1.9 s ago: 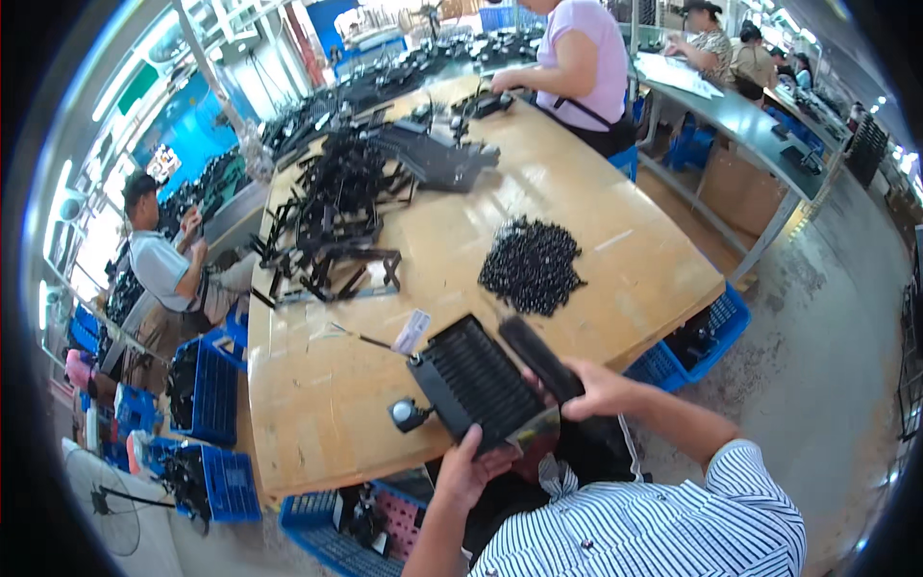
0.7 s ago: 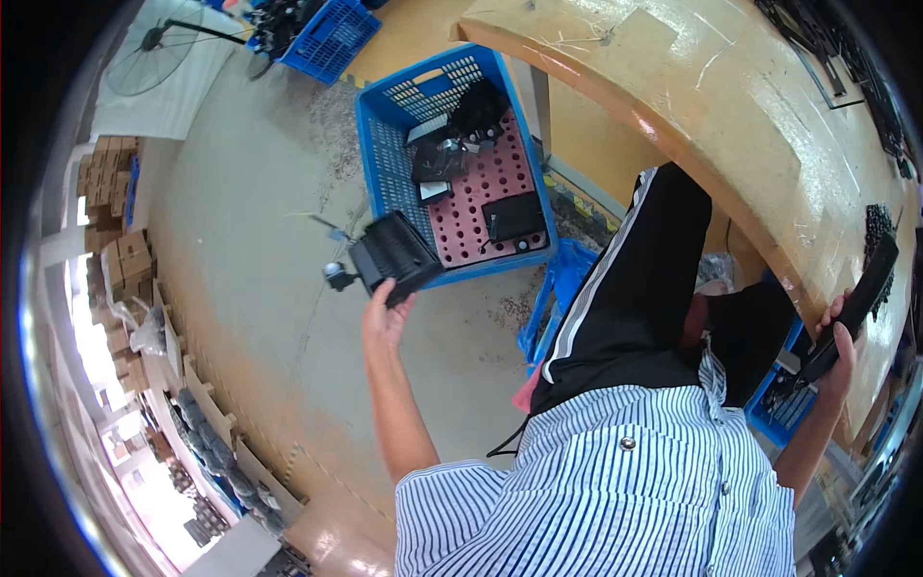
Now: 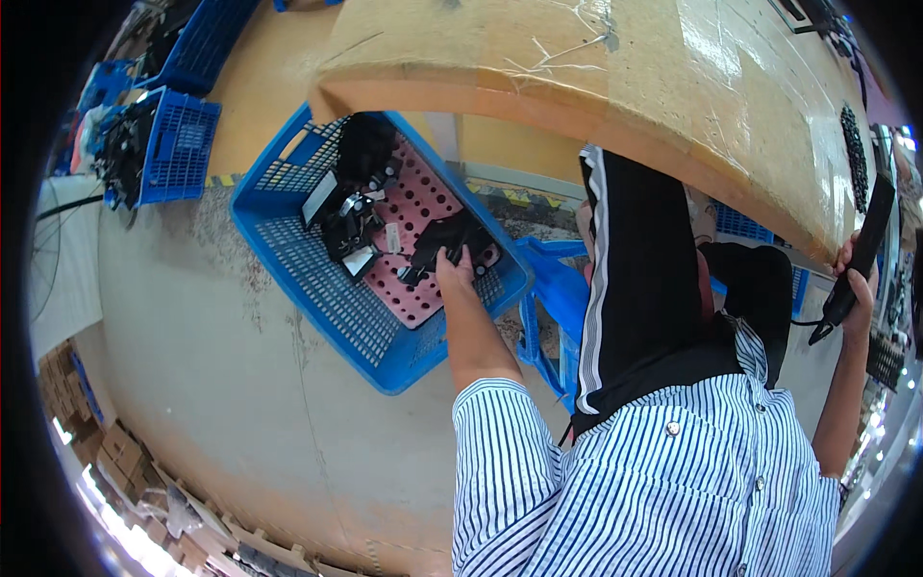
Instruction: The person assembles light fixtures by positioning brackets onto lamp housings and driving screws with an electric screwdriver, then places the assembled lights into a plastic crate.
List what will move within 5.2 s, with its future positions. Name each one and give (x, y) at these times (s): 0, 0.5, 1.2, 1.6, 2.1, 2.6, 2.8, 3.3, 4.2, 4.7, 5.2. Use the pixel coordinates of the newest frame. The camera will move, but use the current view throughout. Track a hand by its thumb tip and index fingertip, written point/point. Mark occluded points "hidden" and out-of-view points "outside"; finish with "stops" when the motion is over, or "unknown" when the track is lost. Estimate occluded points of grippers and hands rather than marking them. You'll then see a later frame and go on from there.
black electric screwdriver: (862, 257) (860, 253) (880, 261) (875, 263) (861, 288) (859, 294) (862, 285) (865, 277) stops
black U-shaped metal bracket: outside outside outside outside outside outside outside outside outside outside (803, 58)
left hand: (440, 245)/(447, 244) (460, 230)/(468, 224) unknown
right hand: (854, 272)/(852, 231) (852, 273)/(847, 231) (874, 280)/(872, 240) (870, 278)/(866, 247) (853, 301)/(855, 274) (854, 308)/(854, 279) (855, 300)/(856, 273) (862, 283)/(862, 255) (866, 282)/(863, 255) stops

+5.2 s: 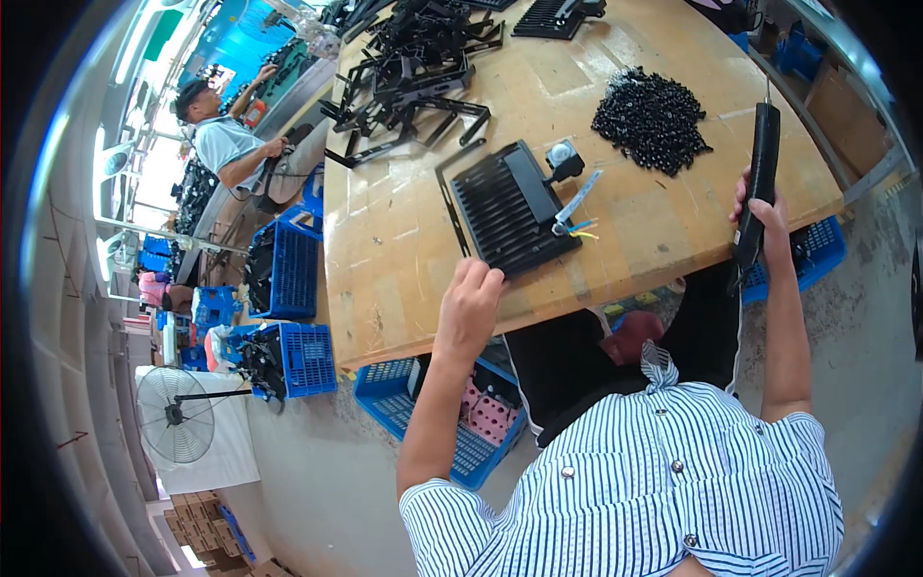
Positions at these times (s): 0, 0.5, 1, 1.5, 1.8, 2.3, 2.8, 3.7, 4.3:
black electric screwdriver: (759, 188) (761, 186) (761, 184) (756, 185) (755, 183) (751, 187) (751, 188) (660, 314) (661, 327)
black floodlight with motion sensor: (513, 211) (511, 208) (506, 199) (535, 206) (551, 205) stops
black U-shaped metal bracket: (448, 206) (464, 213) (463, 213) (473, 217) (464, 192) (464, 192) (464, 192) hidden hidden
small black screw: hidden hidden hidden hidden hidden hidden hidden (569, 249) (586, 278)
left hand: (503, 283)/(498, 278) (515, 282)/(513, 266) (529, 282)/(526, 259) (523, 211)/(502, 187) (538, 158)/(531, 140) (603, 110)/(599, 105) (595, 107)/(594, 101) (563, 243)/(572, 239) (579, 276)/(585, 270)
right hand: (753, 199)/(743, 170) (755, 202)/(746, 174) (756, 203)/(745, 174) (749, 205)/(739, 177) (748, 209)/(740, 179) (744, 223)/(735, 187) (742, 223)/(734, 186) (690, 375)/(670, 319) (694, 377)/(675, 326)

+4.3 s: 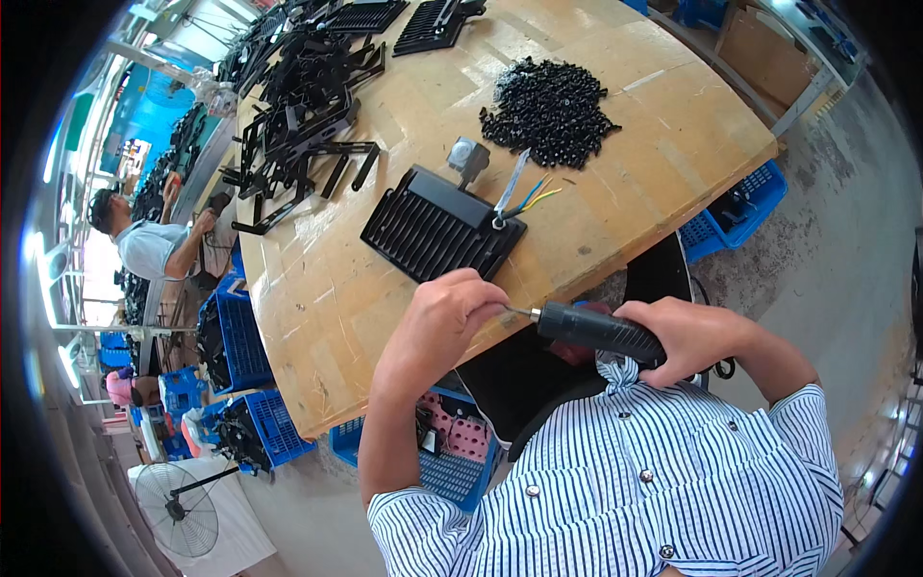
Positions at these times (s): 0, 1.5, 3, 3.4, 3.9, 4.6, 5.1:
black electric screwdriver: (601, 332) (602, 319) (629, 304) (654, 301) (664, 293) (664, 293) (660, 305)
black floodlight with motion sensor: (444, 231) (444, 231) (462, 237) (472, 234) stops
small black screw: (505, 306) (495, 271) (536, 242) (569, 234) (588, 224) (588, 226) (577, 237)
left hand: (497, 306)/(502, 298) (470, 261)/(488, 264) (411, 205)/(389, 194) (412, 168)/(402, 154) (487, 118)/(486, 109) (484, 111)/(485, 104) (444, 121)/(443, 124)
right hand: (649, 376)/(617, 326) (639, 376)/(617, 319) (661, 357)/(643, 304) (679, 354)/(664, 304) (688, 346)/(673, 297) (688, 346)/(676, 300) (687, 356)/(669, 309)

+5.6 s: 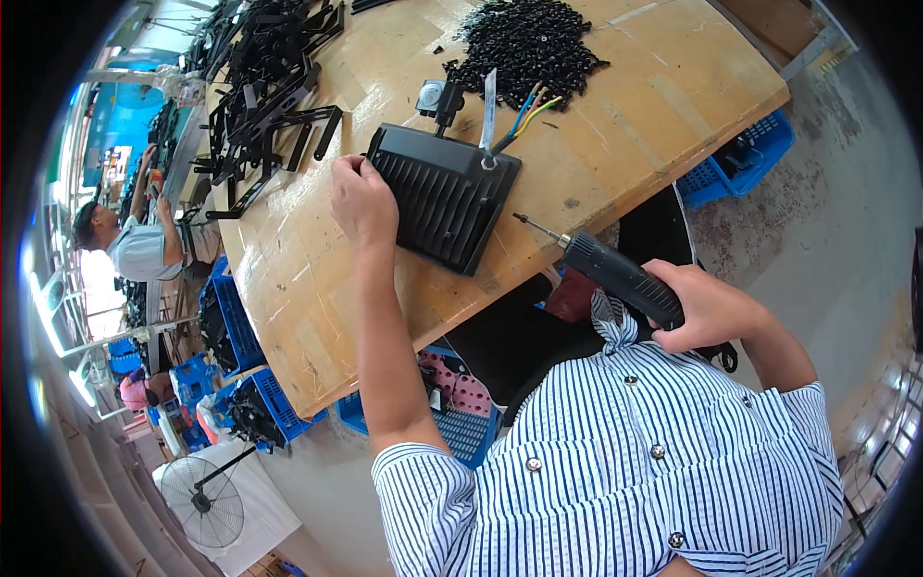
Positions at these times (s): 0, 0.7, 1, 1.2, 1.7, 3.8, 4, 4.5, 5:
black electric screwdriver: (623, 278) (614, 282) (605, 282) (608, 280) (605, 281) (610, 268) stops
black U-shaped metal bracket: hidden hidden hidden (354, 181) (367, 236) hidden hidden hidden hidden
small black screw: (519, 218) (516, 223) (510, 222) (507, 215) (500, 217) (508, 216) (509, 213) (512, 214) (504, 214)
left hand: (364, 161)/(358, 163) (372, 167)/(367, 166) (370, 168)/(366, 166) (395, 175)/(392, 173) (483, 216)/(479, 211) (387, 171)/(357, 159) (399, 170)/(359, 157) stops
right hand: (661, 338)/(642, 286) (650, 338)/(632, 284) (641, 340)/(623, 285) (643, 337)/(623, 276) (643, 340)/(622, 272) (648, 314)/(633, 264) (647, 316)/(633, 267) (656, 325)/(635, 298) (661, 318)/(631, 298)

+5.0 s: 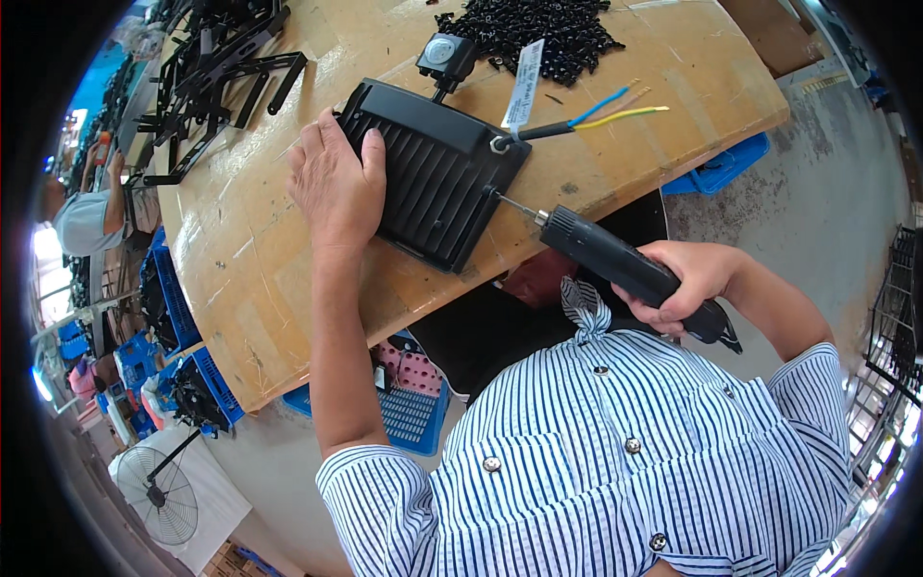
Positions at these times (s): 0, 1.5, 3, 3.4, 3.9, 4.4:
black electric screwdriver: (617, 264) (734, 96) (732, 93) (732, 92) (738, 124) (607, 298)
black floodlight with motion sensor: (428, 175) (381, 176) (473, 152) stops
black U-shaped metal bracket: hidden (397, 104) (526, 114) stops
small black screw: hidden hidden hidden (474, 4) (491, 25) (480, 226)
left hand: (371, 130)/(323, 112) (280, 182)/(292, 159) (462, 28)/(467, 19) (473, 7)/(465, 3) (470, 34)/(473, 29) (461, 219)/(484, 212)
right hand: (666, 325)/(629, 299) (718, 87)/(716, 78) (717, 96)/(711, 82) (719, 97)/(713, 82) (726, 180)/(717, 141) (644, 384)/(613, 299)

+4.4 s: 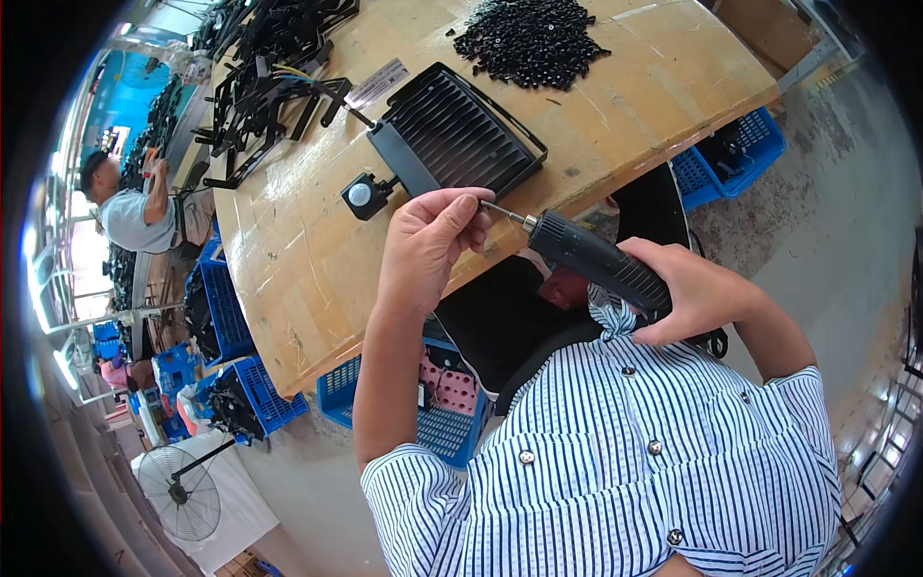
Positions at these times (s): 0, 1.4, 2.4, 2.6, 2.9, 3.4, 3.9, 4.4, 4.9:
black electric screwdriver: (601, 264) (638, 225) (668, 239) (666, 247) (663, 256) (663, 265) stops
black floodlight with motion sensor: (454, 137) (467, 134) (489, 160) stops
black U-shaped metal bracket: (498, 107) (516, 101) (535, 107) stops
small black screw: (483, 202) (558, 151) (593, 154) (586, 163) (583, 172) (584, 179) (577, 183) stops
left hand: (466, 194)/(487, 193) (502, 188)/(491, 147) (495, 89)/(492, 86) (497, 81)/(493, 85) (495, 74)/(493, 79) (492, 83)/(487, 77) (490, 79)/(487, 78) (485, 76)/(482, 73) (487, 75)/(488, 79)
right hand: (643, 342)/(610, 268) (664, 295)/(645, 238) (690, 306)/(681, 261) (685, 314)/(675, 266) (681, 327)/(670, 273) (682, 332)/(672, 279) (681, 329)/(666, 273) stops

